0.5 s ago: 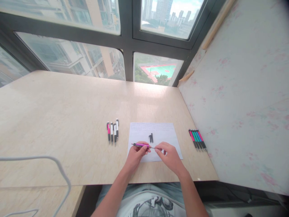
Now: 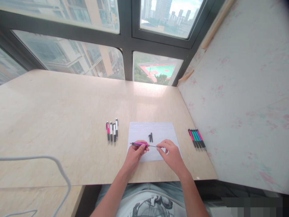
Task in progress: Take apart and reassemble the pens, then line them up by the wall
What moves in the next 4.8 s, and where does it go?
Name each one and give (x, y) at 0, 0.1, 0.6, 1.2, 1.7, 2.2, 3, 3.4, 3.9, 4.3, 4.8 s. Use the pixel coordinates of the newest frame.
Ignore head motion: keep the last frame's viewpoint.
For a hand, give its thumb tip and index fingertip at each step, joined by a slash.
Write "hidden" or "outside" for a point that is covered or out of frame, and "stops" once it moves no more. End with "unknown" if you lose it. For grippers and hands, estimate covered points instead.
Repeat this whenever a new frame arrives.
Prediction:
purple pen barrel: (140, 144) (140, 144) (142, 145) (138, 143) (140, 143) (140, 143) (141, 144) (143, 143) (146, 145) (143, 143) (144, 143)
thin ink refill: (153, 146) (153, 146) (154, 148) (151, 144) (154, 146) (164, 144) (157, 139) stops
right hand: (159, 149)/(156, 148) (158, 149)/(156, 149) (157, 150)/(155, 151) (164, 144)/(162, 145) (157, 138)/(154, 140) (169, 147)/(166, 148) (149, 149)/(147, 149) (151, 148)/(149, 147) (154, 146)/(150, 147) (160, 143)/(160, 147) (161, 135)/(158, 136)

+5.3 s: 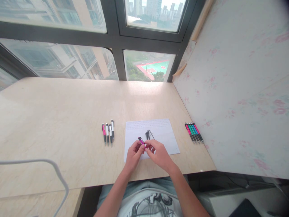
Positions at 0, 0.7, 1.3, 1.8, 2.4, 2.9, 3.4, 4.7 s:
purple pen barrel: (142, 142) (171, 132) (157, 134) (157, 134) (157, 134) (157, 134) (156, 133) (137, 142)
left hand: (145, 145)/(144, 149) (143, 145)/(146, 148) (143, 144)/(145, 147) (143, 145)/(145, 148) (143, 149)/(145, 150) (143, 150)/(145, 150) (145, 149)/(147, 149) (140, 143)/(141, 142)
right hand: (147, 150)/(143, 143) (164, 139)/(164, 136) (160, 139)/(158, 136) (166, 142)/(163, 141) (168, 143)/(165, 142) (167, 143)/(164, 142) (159, 140)/(158, 140) (156, 134)/(154, 135)

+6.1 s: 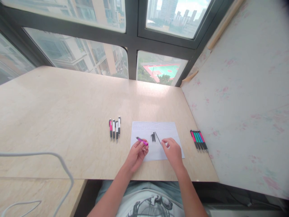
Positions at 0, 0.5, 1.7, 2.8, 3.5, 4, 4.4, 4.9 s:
thin ink refill: (158, 139) (159, 138) (157, 145) (152, 143) (154, 144) (152, 142) stops
right hand: (163, 142)/(162, 142) (164, 143)/(163, 146) (165, 147)/(162, 145) (158, 137)/(155, 134) (160, 136)/(158, 137) (165, 139)/(164, 139) (163, 144)/(162, 142) (164, 144)/(162, 142)

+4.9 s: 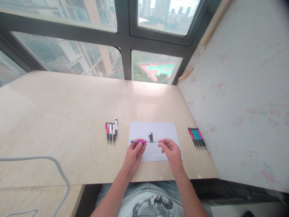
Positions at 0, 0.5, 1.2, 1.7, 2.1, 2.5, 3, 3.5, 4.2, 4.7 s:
black inner pen tube: (152, 137) (152, 137) (152, 137) (152, 136) (160, 141) (164, 143) (162, 144) (153, 145) (154, 146) (154, 147)
left hand: (142, 143)/(142, 140) (145, 145)/(145, 142) (142, 144)/(142, 141) (142, 144)/(142, 141) (142, 144)/(142, 140) (142, 144)/(142, 141) (143, 144)/(143, 141) (145, 145)/(145, 142) (146, 146)/(146, 144) (146, 147)/(147, 145)
right hand: (161, 144)/(160, 142) (157, 145)/(156, 143) (155, 147)/(153, 140) (153, 142)/(151, 133) (162, 146)/(160, 137) (167, 146)/(166, 145) (166, 146)/(164, 145) (156, 148)/(154, 146) (156, 149)/(155, 147) (156, 149)/(156, 150)

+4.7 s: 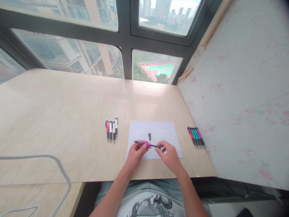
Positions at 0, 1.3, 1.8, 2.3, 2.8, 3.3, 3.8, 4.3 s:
black rubber pen grip: (150, 137) (150, 137) (150, 137) (150, 137) (160, 141) (154, 144) (152, 142) (150, 141)
left hand: (146, 145)/(147, 143) (147, 145)/(147, 143) (147, 143)/(147, 142) (143, 142)/(144, 140) (142, 142)/(143, 139) (146, 145)/(147, 142) (143, 143)/(144, 141) (142, 142)/(142, 140)
right hand: (156, 148)/(156, 148) (157, 147)/(156, 150) (156, 148)/(155, 150) (150, 139)/(152, 139) (163, 143)/(162, 142) (159, 147)/(157, 145) (156, 138)/(154, 136) (155, 139)/(153, 139)

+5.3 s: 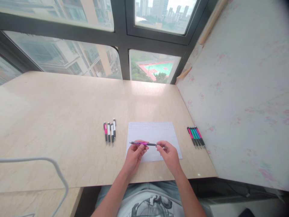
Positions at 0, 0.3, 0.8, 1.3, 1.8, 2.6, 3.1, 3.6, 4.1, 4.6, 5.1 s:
purple pen barrel: (139, 143) (141, 144) (143, 145) (142, 145) (143, 143) (177, 140) (181, 140) (179, 140) (172, 137) stops
black rubber pen grip: (152, 145) (153, 146) (155, 148) (154, 149) (152, 153) (167, 147) (173, 148) (172, 148) (164, 145) stops
small metal pen tip: (157, 145) hidden hidden hidden hidden (162, 150) (169, 152) (168, 151) (161, 150) stops
left hand: (144, 145)/(144, 143) (145, 146)/(145, 144) (147, 148)/(147, 145) (146, 147)/(146, 145) (147, 148)/(147, 146) (149, 149)/(151, 151) stops
right hand: (158, 146)/(156, 145) (159, 146)/(158, 152) (160, 146)/(158, 146) (159, 147)/(159, 156) (155, 151)/(156, 162) (177, 141)/(184, 133) (182, 140)/(186, 133) (181, 141)/(187, 133) (171, 141)/(178, 131) stops

